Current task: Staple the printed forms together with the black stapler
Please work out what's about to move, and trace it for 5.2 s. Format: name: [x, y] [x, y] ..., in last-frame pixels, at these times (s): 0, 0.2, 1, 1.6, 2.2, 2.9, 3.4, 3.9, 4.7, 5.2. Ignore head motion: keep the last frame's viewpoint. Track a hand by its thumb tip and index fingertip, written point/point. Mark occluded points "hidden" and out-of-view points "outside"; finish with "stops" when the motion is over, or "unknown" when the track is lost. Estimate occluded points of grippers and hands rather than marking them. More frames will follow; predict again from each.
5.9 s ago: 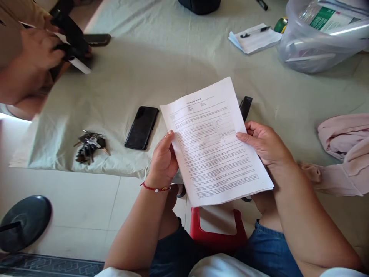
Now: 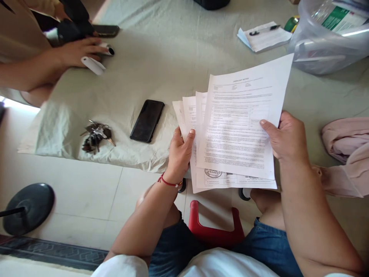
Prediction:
stack of printed forms: [235, 127] [231, 128] [226, 133] [222, 112] [229, 81] [213, 78] [234, 96] [232, 101] [227, 102] [223, 124]
left hand: [193, 128]/[187, 122] [195, 129]/[194, 128] [193, 128]/[198, 127] [198, 125]/[203, 120] [195, 131]/[194, 123] [189, 135]/[179, 123] [194, 138]/[189, 121] [214, 139]/[207, 120] [216, 154]/[211, 142] [212, 149]/[207, 136]
right hand: [258, 121]/[261, 116] [254, 123]/[254, 119] [247, 124]/[251, 128] [252, 126]/[251, 116] [250, 126]/[251, 113] [248, 133]/[253, 113] [261, 129]/[266, 105] [250, 142]/[253, 113] [243, 152]/[244, 135] unknown

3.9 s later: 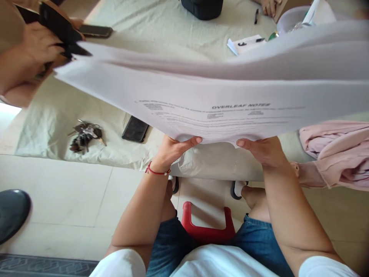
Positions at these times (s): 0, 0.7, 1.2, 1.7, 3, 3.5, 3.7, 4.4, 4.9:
stack of printed forms: [219, 104] [216, 104] [212, 125] [217, 106] [218, 142] [224, 171] [228, 180] [231, 190] [231, 188]
left hand: [204, 137]/[198, 120] [206, 152]/[202, 141] [202, 147]/[198, 135] [208, 143]/[205, 131] [187, 127]/[190, 133] [209, 142]/[208, 151] [218, 151]/[214, 161] [219, 152]/[212, 166] [220, 154]/[213, 168]
right hand: [236, 140]/[238, 115] [230, 149]/[231, 134] unknown

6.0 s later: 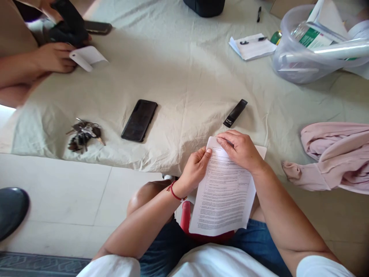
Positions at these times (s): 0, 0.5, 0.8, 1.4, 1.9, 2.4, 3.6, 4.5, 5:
stack of printed forms: [225, 189] [221, 188] [216, 196] [215, 188] [216, 190] [218, 192] [231, 192] stops
black stapler: [235, 113] [235, 113] [235, 113] [234, 114] [225, 125] [222, 128] [220, 133] stops
left hand: [217, 147]/[215, 159] [219, 151]/[215, 162] [213, 150]/[212, 161] [208, 152]/[206, 165] [208, 153]/[205, 164] [210, 151]/[205, 163] [211, 155]/[208, 168] stops
right hand: [218, 139]/[214, 143] [218, 136]/[222, 144] [215, 135]/[217, 143] [233, 123]/[228, 112] [226, 133]/[219, 126] [224, 140]/[215, 134] [219, 134]/[215, 124] [215, 135]/[214, 119] [215, 135]/[213, 120]

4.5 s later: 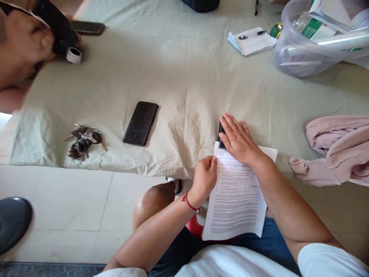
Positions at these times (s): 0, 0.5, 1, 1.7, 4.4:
stack of printed forms: [238, 192] [238, 192] [235, 191] [224, 178] [229, 133]
black stapler: [223, 133] [223, 133] [225, 133] [237, 114] hidden
left hand: [217, 156]/[214, 170] [216, 156]/[214, 169] [217, 155]/[216, 169] [216, 149]/[215, 160] [197, 133]/[193, 135]
right hand: [219, 134]/[216, 118] [218, 134]/[216, 119] [223, 147]/[216, 139] [259, 107]/[252, 110] [250, 122]/[254, 118]

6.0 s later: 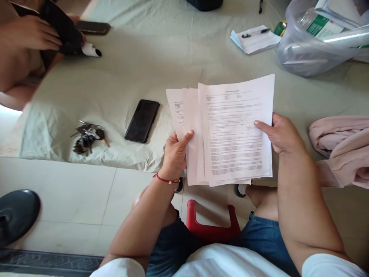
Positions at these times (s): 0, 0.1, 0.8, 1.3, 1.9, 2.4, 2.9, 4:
stack of printed forms: [226, 132] [223, 134] [230, 130] [229, 130] [233, 129] [228, 132] [231, 131] [237, 72]
left hand: [195, 129]/[191, 127] [196, 129]/[192, 127] [193, 125]/[194, 130] [197, 129]/[195, 129] [198, 130]/[198, 129] [195, 125]/[199, 125] [194, 126]/[198, 130] [203, 131]/[201, 125]
right hand: [251, 122]/[253, 117] [247, 125]/[250, 117] [255, 120]/[260, 115] [254, 121]/[260, 115] [259, 119]/[262, 114] [251, 121]/[254, 116] [251, 119]/[255, 115] [258, 116]/[259, 103]

